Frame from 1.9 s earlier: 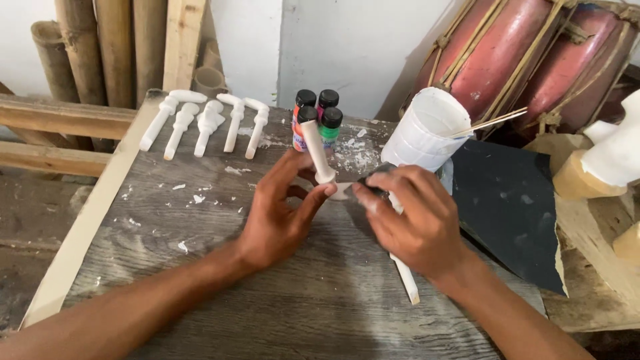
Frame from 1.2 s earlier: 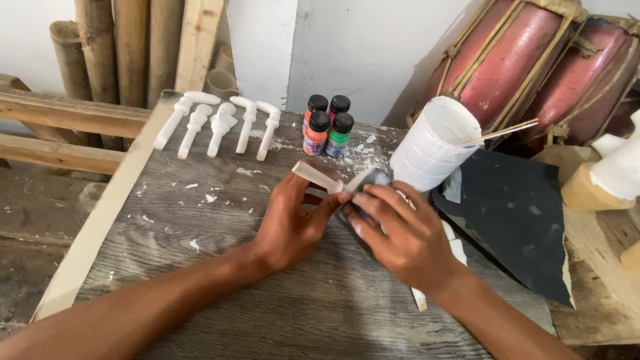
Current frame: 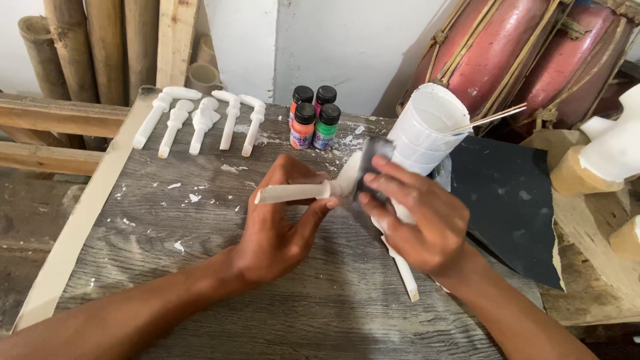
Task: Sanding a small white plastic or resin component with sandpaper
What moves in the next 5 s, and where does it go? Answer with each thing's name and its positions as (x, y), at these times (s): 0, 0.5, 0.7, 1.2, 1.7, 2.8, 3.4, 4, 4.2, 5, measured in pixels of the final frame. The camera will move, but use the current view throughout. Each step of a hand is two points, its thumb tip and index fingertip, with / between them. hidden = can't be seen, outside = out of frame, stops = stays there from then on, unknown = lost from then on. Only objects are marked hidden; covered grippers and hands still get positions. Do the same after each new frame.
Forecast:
white L-shaped carved piece: (320, 191) (321, 197) (321, 196) (328, 201) (328, 200) (324, 185) (321, 181) (327, 190) (331, 200) (332, 204)
small folded gray sandpaper: (372, 168) (401, 159) (374, 199) (364, 195) (377, 185) (368, 186) (357, 190) (362, 188) stops
left hand: (334, 199)/(320, 182) (340, 205)/(322, 189) (342, 201)/(320, 180) (345, 205)/(332, 192) (344, 202)/(332, 193) (337, 197)/(337, 182) (330, 192)/(322, 179) (341, 200)/(331, 184) (346, 207)/(339, 195) (344, 208)/(338, 194)
right hand: (367, 197)/(364, 205) (386, 178)/(389, 192) (384, 193)/(374, 197) (353, 201)/(374, 189) (378, 187)/(391, 179) (365, 194)/(375, 187) (360, 194)/(372, 184) (363, 194)/(376, 186) (358, 201)/(376, 198) (356, 191)/(369, 188)

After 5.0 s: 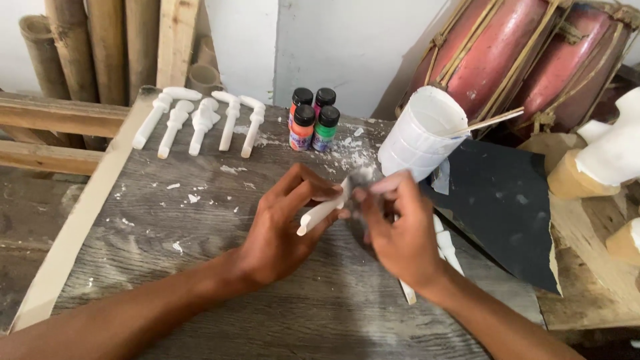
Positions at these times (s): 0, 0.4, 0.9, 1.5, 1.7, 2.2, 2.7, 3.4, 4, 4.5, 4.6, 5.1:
white L-shaped carved piece: (330, 206) (330, 207) (330, 210) (328, 210) (329, 210) (333, 216) (334, 222) (329, 205) (326, 198) (326, 200) (325, 200) (328, 206)
small folded gray sandpaper: (362, 194) (362, 189) (356, 192) (356, 192) (358, 188) (371, 177) (373, 178) (357, 191) stops
left hand: (342, 210)/(336, 196) (345, 209)/(340, 195) (344, 210)/(340, 197) (343, 210)/(339, 198) (340, 209)/(341, 197) (337, 208)/(344, 203) (334, 213)/(344, 214) (345, 208)/(339, 195) (342, 205)/(322, 192) (344, 205)/(325, 192) (346, 208)/(329, 185) (347, 211)/(343, 197)
right hand: (354, 194)/(367, 191) (364, 189)/(377, 186) (361, 194)/(373, 194) (347, 195)/(364, 192) (353, 193)/(364, 190) (371, 181)/(381, 180) (374, 179)/(387, 179) (351, 195)/(364, 193) (354, 198)/(366, 198) stops

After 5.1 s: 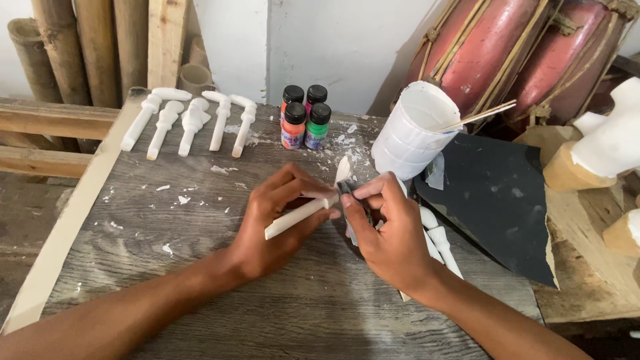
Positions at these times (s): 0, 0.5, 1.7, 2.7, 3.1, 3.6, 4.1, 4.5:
white L-shaped carved piece: (318, 204) (315, 195) (317, 184) (320, 182) (311, 171) (313, 172) stops
small folded gray sandpaper: (346, 192) (346, 190) (345, 194) (350, 191) (365, 183) (340, 196) (336, 197) (328, 214)
left hand: (337, 209)/(333, 195) (337, 203)/(320, 191) (336, 190)/(326, 195) (332, 192)/(328, 187) (316, 175)/(325, 178) (317, 180)/(325, 179) stops
right hand: (347, 199)/(356, 198) (346, 200)/(355, 199) (349, 199)/(354, 197) (353, 189)/(358, 186) (359, 186)/(376, 150) (355, 194)/(340, 195) (346, 189)/(337, 197) (331, 207)/(332, 214)

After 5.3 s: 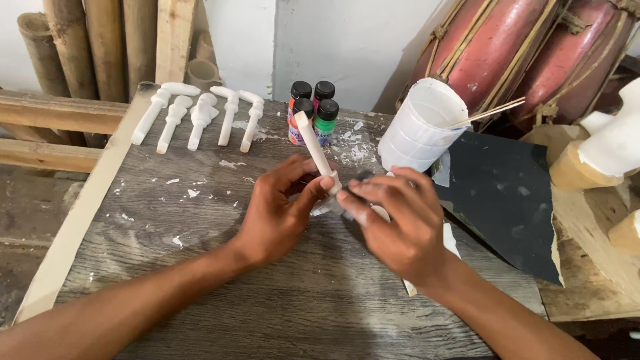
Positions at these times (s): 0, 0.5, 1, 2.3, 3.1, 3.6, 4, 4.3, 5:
small folded gray sandpaper: (349, 199) (359, 184) (361, 185) (358, 182) (350, 196) (351, 195) (356, 188) (360, 185) (363, 179)
left hand: (327, 176)/(333, 178) (328, 175)/(336, 172) (335, 180)/(333, 175) stops
right hand: (349, 196)/(342, 203) (351, 188)/(347, 198) (356, 180)/(358, 191) (351, 190)/(351, 196) (351, 197)/(350, 205) (350, 202)/(345, 207) (352, 194)/(352, 197) (348, 193)/(354, 203) (353, 191)/(362, 201)

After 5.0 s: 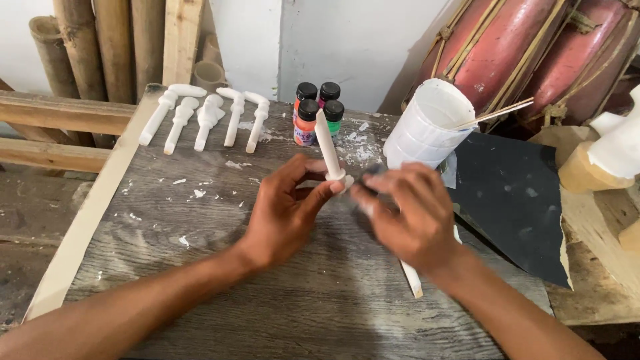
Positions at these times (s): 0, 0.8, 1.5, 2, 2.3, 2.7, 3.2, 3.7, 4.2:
small folded gray sandpaper: (368, 180) (367, 185) (354, 202) (360, 199) (367, 175) (362, 186) (362, 183) (354, 185) (351, 196)
right hand: (358, 192)/(366, 202) (359, 194)/(361, 202) (357, 206)/(350, 209) (357, 204)/(351, 209) (374, 181)/(369, 179) (356, 201)/(348, 205) (358, 187)/(354, 189) (372, 181)/(362, 186) (362, 191)/(352, 199)

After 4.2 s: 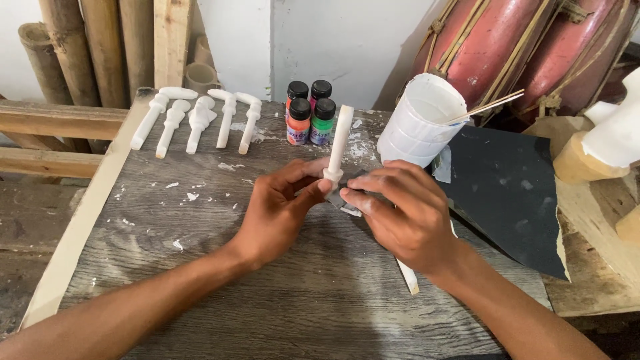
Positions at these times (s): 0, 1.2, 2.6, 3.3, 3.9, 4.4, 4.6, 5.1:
white L-shaped carved piece: (334, 169) (338, 174) (344, 186) (345, 184) (336, 179) (340, 183) stops
small folded gray sandpaper: (342, 195) (369, 178) (361, 194) (370, 186) (369, 173) (363, 175) (352, 194) (351, 194)
left hand: (329, 182)/(336, 165) (338, 190)/(338, 167) (344, 202)/(331, 181) (338, 199)/(340, 176) (336, 195)/(343, 171) (345, 200)/(342, 174) (339, 200)/(343, 178) (336, 199)/(345, 178)
right hand: (353, 189)/(343, 198) (397, 170)/(370, 175) (381, 174)/(364, 188) (384, 166)/(372, 182) (377, 172)/(359, 181) (370, 177)/(356, 187) (350, 199)/(344, 210) (352, 196)/(346, 200)

